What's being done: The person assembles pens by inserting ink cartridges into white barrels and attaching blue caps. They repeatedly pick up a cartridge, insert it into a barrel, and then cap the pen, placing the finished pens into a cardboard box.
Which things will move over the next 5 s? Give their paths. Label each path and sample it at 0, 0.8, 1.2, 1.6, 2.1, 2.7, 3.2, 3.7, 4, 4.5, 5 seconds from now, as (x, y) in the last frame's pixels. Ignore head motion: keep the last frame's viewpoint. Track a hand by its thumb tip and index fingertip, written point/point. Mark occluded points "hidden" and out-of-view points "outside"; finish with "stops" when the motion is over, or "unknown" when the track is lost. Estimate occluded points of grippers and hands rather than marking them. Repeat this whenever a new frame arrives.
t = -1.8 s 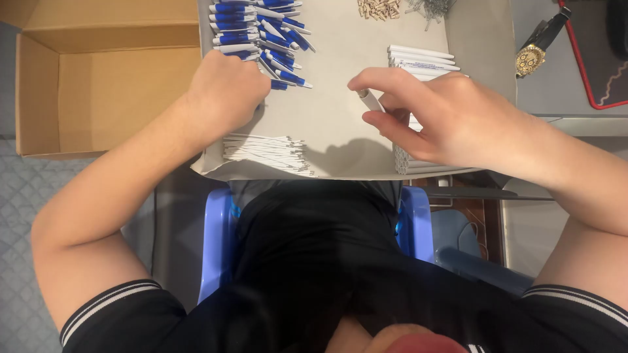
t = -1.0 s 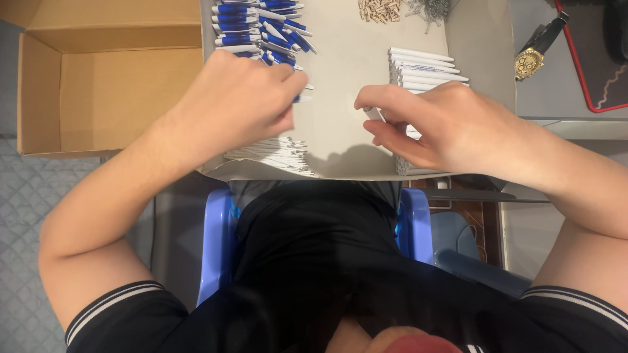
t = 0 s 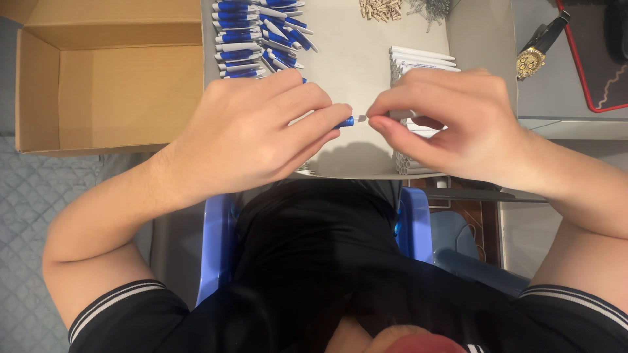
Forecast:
white pen barrel: (386, 119) (399, 131) (393, 128) (388, 130) (384, 131) (379, 133) (380, 133) (390, 147) (388, 150) stops
blue pen cap with white clip: (343, 123) (352, 133) (357, 136) (359, 133) (334, 132) (306, 132) (307, 133) (318, 151) (312, 153) (305, 157) (304, 154)
left hand: (337, 120)/(337, 111) (344, 130)/(345, 120) (347, 132)/(345, 123) (348, 131)/(345, 121) (329, 126)/(362, 119) (315, 131)/(316, 126) (323, 136)/(319, 119) (333, 153)/(335, 137) (332, 155)/(332, 141) (323, 163)/(321, 150) (326, 162)/(320, 135)
right hand: (373, 112)/(376, 122) (393, 126)/(393, 126) (373, 130)/(379, 127) (370, 140)/(373, 128) (370, 143)/(380, 127) (433, 135)/(430, 127) (424, 122)/(414, 121) (452, 122)/(440, 170) (452, 132)/(409, 146) (420, 140)/(421, 136) (416, 139)/(416, 137)

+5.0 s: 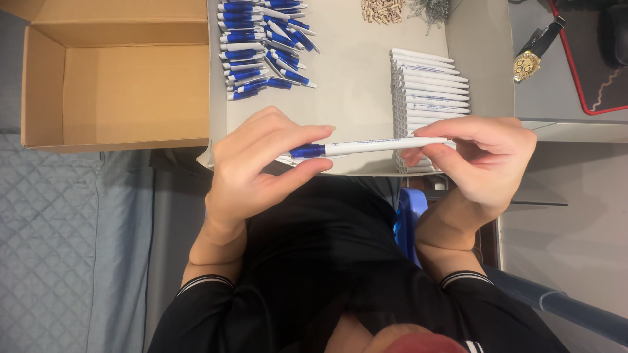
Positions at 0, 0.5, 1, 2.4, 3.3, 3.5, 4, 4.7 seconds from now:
white pen barrel: (387, 145) (389, 148) (389, 150) (405, 151) (402, 149) (399, 150) (406, 140) (217, 115)
blue pen cap with white clip: (308, 151) (313, 157) (313, 153) (330, 153) (322, 153) (319, 152) (327, 138) (142, 112)
left hand: (331, 158)/(326, 131) (337, 159)/(336, 143) (335, 155)/(332, 142) (343, 154)/(349, 147) (342, 165)/(341, 146) (338, 165)/(338, 147) (319, 147)/(316, 134) (127, 102)/(125, 105)
right hand: (419, 136)/(418, 135) (437, 127)/(423, 151) (446, 132)/(420, 138) (468, 132)/(456, 180) (432, 137)/(421, 158) (433, 144)/(423, 166) (445, 136)/(428, 148) (455, 136)/(444, 126)

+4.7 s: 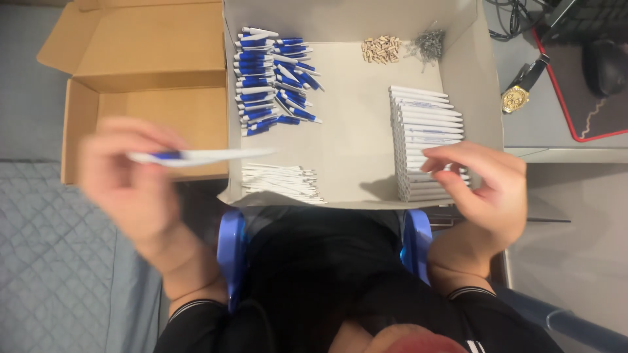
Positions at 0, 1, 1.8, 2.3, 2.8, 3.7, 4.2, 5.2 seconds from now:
white pen barrel: (228, 155) (220, 128) hidden hidden (205, 80) stops
blue pen cap with white clip: (166, 156) hidden hidden hidden (196, 88) stops
thin white ink cartridge: hidden hidden hidden hidden hidden hidden (322, 147) (326, 125)
left hand: (156, 151)/(152, 150) (205, 119)/(197, 123) (235, 107)/(218, 95) (224, 95)/(215, 73) (292, 150)/(289, 137) (284, 144)/(285, 153) (308, 152)/(307, 146) (327, 125)/(328, 122)
right hand: (437, 167)/(428, 158) (448, 94)/(442, 94) (429, 88)/(425, 89) (426, 88)/(420, 91) (442, 40)/(432, 44) outside/(451, 1) (377, 167)/(423, 182) (379, 121)/(378, 118)

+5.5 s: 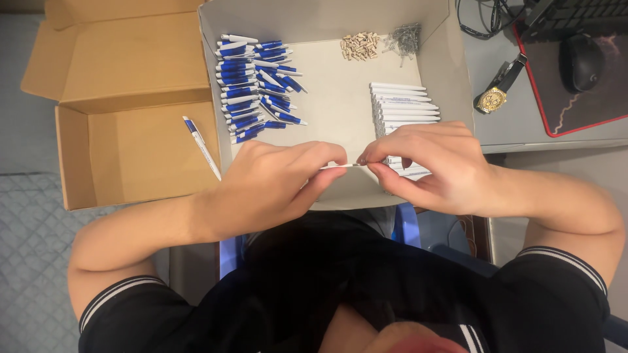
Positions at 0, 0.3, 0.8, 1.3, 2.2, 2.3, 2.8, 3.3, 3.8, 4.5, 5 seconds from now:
thin white ink cartridge: (332, 167) (334, 165) (338, 167) (312, 164) (313, 157) (319, 154) (317, 158) (334, 171) hidden hidden hidden
small metal spring: (361, 164) (362, 164) (354, 166) (330, 162) (328, 156) (329, 153) (332, 157) (340, 171) hidden hidden hidden
white pen barrel: hidden hidden (393, 83) (393, 83) (390, 60) (391, 61) (379, 163) (355, 176) (342, 198) (339, 214) (342, 197)
left hand: (333, 167)/(335, 163) (336, 167)/(338, 161) (339, 168)/(344, 161) (306, 164)/(311, 164) (306, 160)/(314, 150) (306, 158)/(317, 150) (312, 158)/(312, 160) (325, 172)/(323, 172) (333, 193)/(346, 180) (334, 192)/(310, 198) (341, 184)/(319, 182)
right hand: (372, 160)/(373, 160) (374, 162)/(375, 160) (358, 177)/(361, 160) (400, 79)/(398, 83) (399, 72)/(401, 60) (406, 70)/(406, 62) (371, 159)/(375, 151) (360, 177)/(360, 165) (349, 189)/(338, 178) (388, 32)/(389, 35) (371, 21)/(372, 23)

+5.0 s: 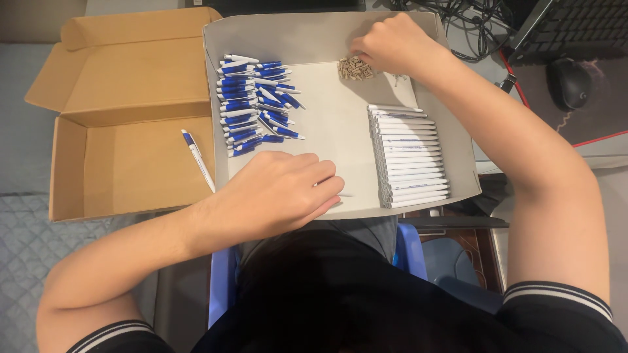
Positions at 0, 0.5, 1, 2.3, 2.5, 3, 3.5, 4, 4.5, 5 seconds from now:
white pen barrel: (338, 193) (339, 195) hidden hidden hidden (341, 167) (341, 169) (337, 169) (333, 168) (342, 164)
left hand: (339, 195)/(316, 193) (336, 193)/(317, 189) (337, 192)/(318, 189) (304, 164)/(322, 168) (300, 160)/(322, 165) (333, 170)/(334, 169) (340, 174)/(339, 175) (330, 164)/(338, 139) (290, 236)/(338, 223) (289, 135)/(325, 147)
right hand: (366, 51)/(366, 52) (367, 49)/(373, 55) (378, 54)/(370, 56) (374, 46)/(373, 43) (374, 56)/(367, 52) (364, 164)/(356, 167) (354, 170)/(356, 172) (356, 161)/(354, 167) (347, 168)/(336, 166) (352, 157)/(343, 152)

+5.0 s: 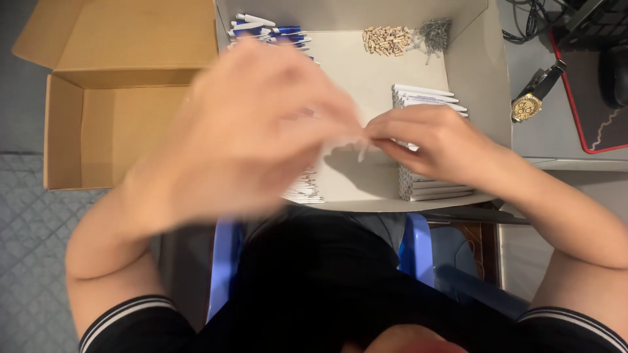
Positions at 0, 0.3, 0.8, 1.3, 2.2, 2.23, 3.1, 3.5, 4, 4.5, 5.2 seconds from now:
white pen barrel: (363, 150) (369, 151) (383, 163) (408, 182) (445, 158) (444, 158) (449, 139) (428, 155) (399, 176) (367, 199) (356, 210)
blue pen cap with white clip: hidden hidden hidden hidden (156, 80) (159, 85) (199, 126) (218, 128) (347, 219) (348, 199) (356, 205)
left hand: (311, 116)/(354, 134) (286, 86)/(285, 92) (291, 96)/(295, 97) (296, 99)/(294, 103) (150, 95)/(162, 99) (155, 100)/(168, 107) (193, 139)/(200, 151) (220, 135)/(206, 124) (335, 219)/(338, 213) (333, 199)/(342, 197) (346, 208)/(355, 203)
right hand: (374, 144)/(365, 138) (382, 146)/(367, 140) (388, 155)/(372, 149) (420, 156)/(410, 151) (453, 136)/(438, 140) (453, 136)/(437, 138) (442, 137)/(434, 132) (443, 151)/(423, 145) (382, 215)/(371, 208) (379, 203)/(365, 198) (367, 202)/(351, 192)

